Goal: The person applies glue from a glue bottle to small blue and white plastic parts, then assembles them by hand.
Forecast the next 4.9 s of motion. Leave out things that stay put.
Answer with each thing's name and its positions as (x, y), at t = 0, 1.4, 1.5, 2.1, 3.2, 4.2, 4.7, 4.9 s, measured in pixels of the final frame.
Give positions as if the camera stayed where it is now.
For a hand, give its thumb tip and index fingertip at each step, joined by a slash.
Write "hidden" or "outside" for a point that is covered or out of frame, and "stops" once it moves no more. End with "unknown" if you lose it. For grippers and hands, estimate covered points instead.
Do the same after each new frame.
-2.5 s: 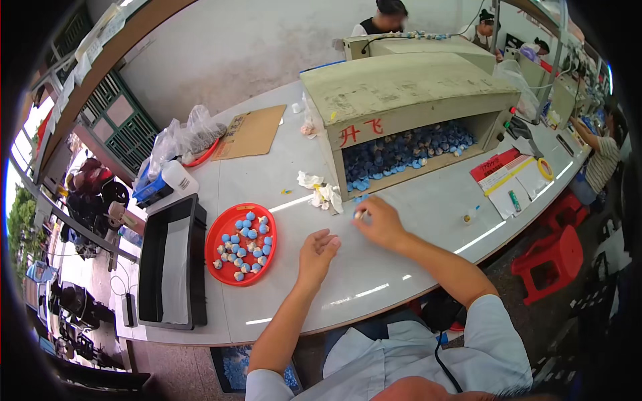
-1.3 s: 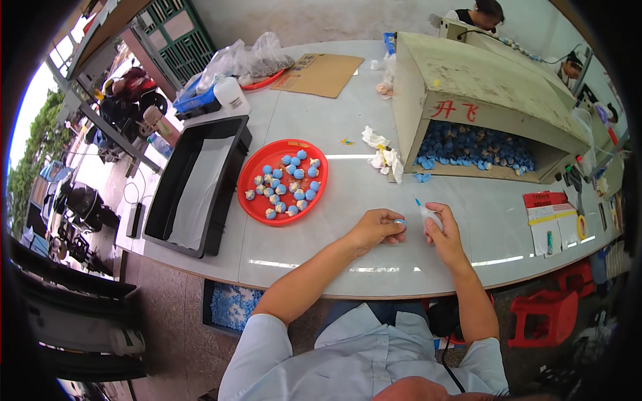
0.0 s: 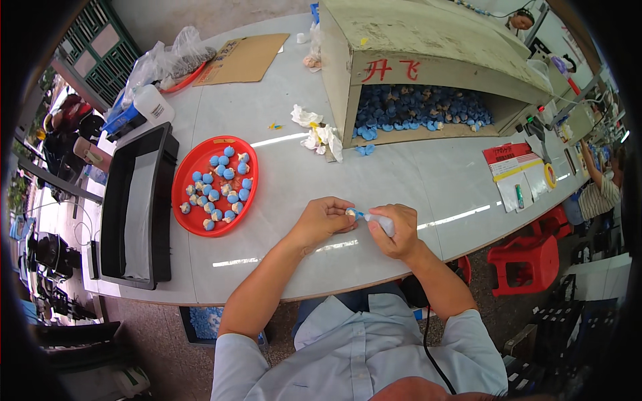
small glue bottle with blue nozzle: (380, 223) (402, 208) (406, 205) (471, 187) stops
blue and white plastic toy head: (350, 214) (348, 211) (349, 211) (348, 204) (332, 191) (330, 190) (341, 186) (344, 191)
blue plastic cap shell: (362, 151) (362, 151) (362, 151) (362, 151) (353, 174) (334, 188) (346, 181) (348, 185)
left hand: (354, 216)/(353, 208) (350, 213)/(351, 206) (349, 212)/(350, 206) (346, 206)/(347, 199) (335, 193)/(330, 186) (334, 190)/(328, 186) (331, 184)/(336, 181) (336, 188)/(342, 183)
right hand: (373, 220)/(376, 212) (393, 212)/(397, 197) (397, 207)/(403, 191) (464, 188)/(473, 182) (367, 172)/(366, 169) (335, 179)/(339, 181) (351, 184)/(347, 175) (353, 190)/(351, 179)

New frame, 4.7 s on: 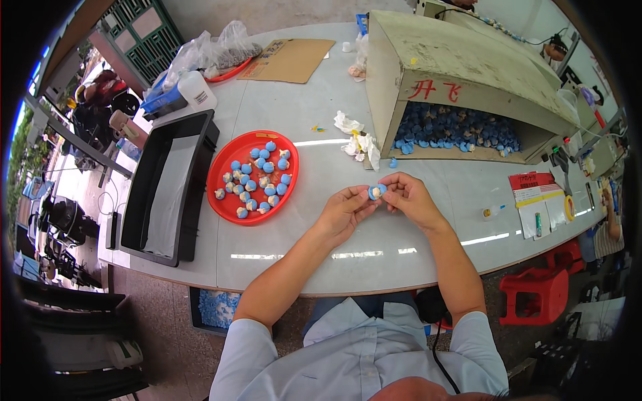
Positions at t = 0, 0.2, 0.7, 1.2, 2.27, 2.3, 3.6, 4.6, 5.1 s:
blue and white plastic toy head: (374, 193) (377, 198) (386, 203) (389, 205) (388, 206) (389, 206) (373, 206) stops
blue plastic cap shell: (381, 188) (383, 193) (385, 200) (386, 202) (385, 204) (385, 204) hidden hidden hidden
left hand: (366, 190)/(370, 188) (370, 195)/(375, 191) (378, 201)/(385, 199) (382, 204)/(387, 200) (382, 204)/(388, 202) (382, 204)/(387, 202) (368, 195)/(370, 203) stops
right hand: (385, 193)/(382, 183) (386, 199)/(385, 188) (390, 206)/(389, 197) (393, 210)/(393, 199) (393, 210)/(393, 200) (393, 211)/(393, 201) (375, 187)/(373, 204) stops

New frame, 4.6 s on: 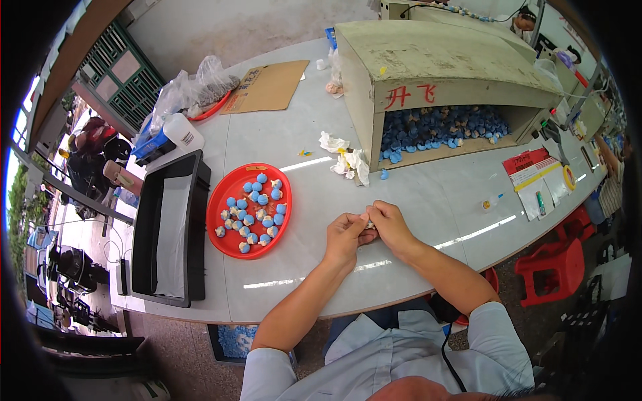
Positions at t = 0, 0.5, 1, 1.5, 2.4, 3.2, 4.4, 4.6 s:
blue and white plastic toy head: (368, 224) (367, 221) (365, 205) (377, 218) (375, 216) (375, 218) (374, 217) hidden
blue plastic cap shell: hidden hidden (365, 204) (377, 216) (375, 216) (375, 218) (374, 216) hidden
left hand: (365, 212)/(365, 219) (364, 209)/(363, 217) (361, 206)/(359, 203) (374, 219)/(374, 213) (374, 221)/(372, 212) (372, 219)/(371, 213) (379, 219)/(372, 213) (282, 190)/(291, 185)
right hand: (368, 207)/(375, 219) (367, 205)/(373, 217) (374, 203)/(371, 201) (384, 217)/(379, 213) (383, 215)/(377, 209) (382, 217)/(377, 213) (385, 210)/(381, 210) (400, 185)/(397, 182)

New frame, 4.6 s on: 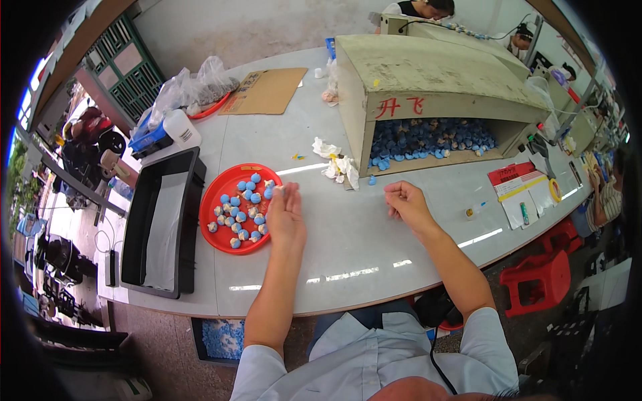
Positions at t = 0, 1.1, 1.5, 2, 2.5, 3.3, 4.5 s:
small glue bottle with blue nozzle: (473, 211) (473, 211) (473, 211) (473, 211) (473, 211) (462, 210) (416, 234)
blue and white plastic toy head: hidden (415, 149) (383, 207) (382, 207) (359, 216) (355, 229) (364, 235)
blue and white plastic toy head: hidden (422, 155) (394, 203) (402, 214) stops
blue and white plastic toy head: hidden (424, 151) (401, 208) (407, 204) stops
left hand: (277, 190)/(285, 186) (300, 196)/(309, 191) (351, 213)/(351, 211) (387, 216)/(381, 199) (364, 220)/(361, 209) (361, 235)/(359, 221) (371, 239)/(369, 231)
right hand: (389, 192)/(387, 189) (409, 155)/(413, 145) (393, 219)/(393, 192) (401, 210)/(404, 194) (401, 214)/(404, 202) (452, 210)/(462, 209) (409, 238)/(413, 224)

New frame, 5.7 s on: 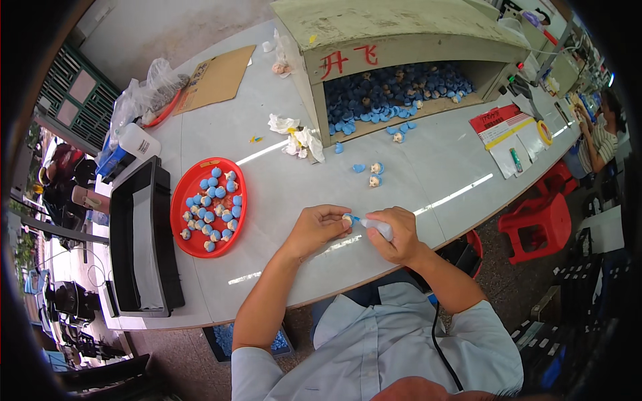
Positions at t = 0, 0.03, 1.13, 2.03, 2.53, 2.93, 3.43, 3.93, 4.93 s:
small glue bottle with blue nozzle: (378, 228) (378, 228) (375, 236) (459, 169) stops
blue and white plastic toy head: (347, 220) (347, 220) (343, 217) (336, 208) (327, 196) (321, 193) (327, 189) (332, 192) (338, 195)
blue plastic cap shell: (358, 167) (358, 167) (358, 167) (358, 167) (343, 179) (329, 190) (332, 184) (336, 188) (340, 193)
left hand: (350, 221)/(351, 212) (349, 221)/(350, 212) (344, 218)/(345, 211) (336, 210)/(336, 202) (328, 200)/(325, 192) (325, 195)/(322, 190) (317, 190)/(322, 186) (323, 192)/(330, 188) (331, 193)/(336, 191)
right hand: (372, 229)/(374, 217) (371, 229)/(373, 217) (367, 233)/(372, 222) (451, 172)/(462, 159) (360, 172)/(358, 164) (335, 186)/(329, 179) (336, 186)/(328, 177) (340, 189)/(334, 182) (343, 193)/(340, 185)

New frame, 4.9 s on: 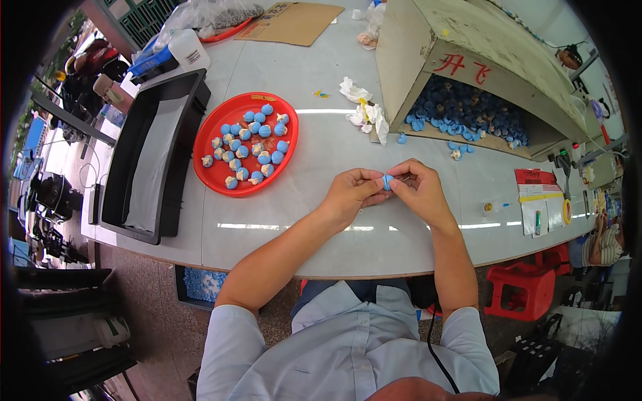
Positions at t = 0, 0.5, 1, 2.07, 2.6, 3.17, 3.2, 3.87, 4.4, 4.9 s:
blue and white plastic toy head: (386, 182) (387, 185) hidden (380, 186) (377, 173) (372, 178) stops
blue plastic cap shell: (388, 181) (388, 183) hidden hidden (376, 172) (372, 176) stops
left hand: (381, 178)/(384, 178) (381, 179)/(383, 177) (374, 171)/(380, 178) (379, 175)/(377, 180) (372, 169)/(373, 167) (369, 177)/(370, 174) stops
right hand: (393, 183)/(392, 174) (393, 183)/(392, 175) (385, 169)/(388, 181) (385, 169)/(390, 183) (386, 172)/(379, 167) (380, 180)/(376, 174) stops

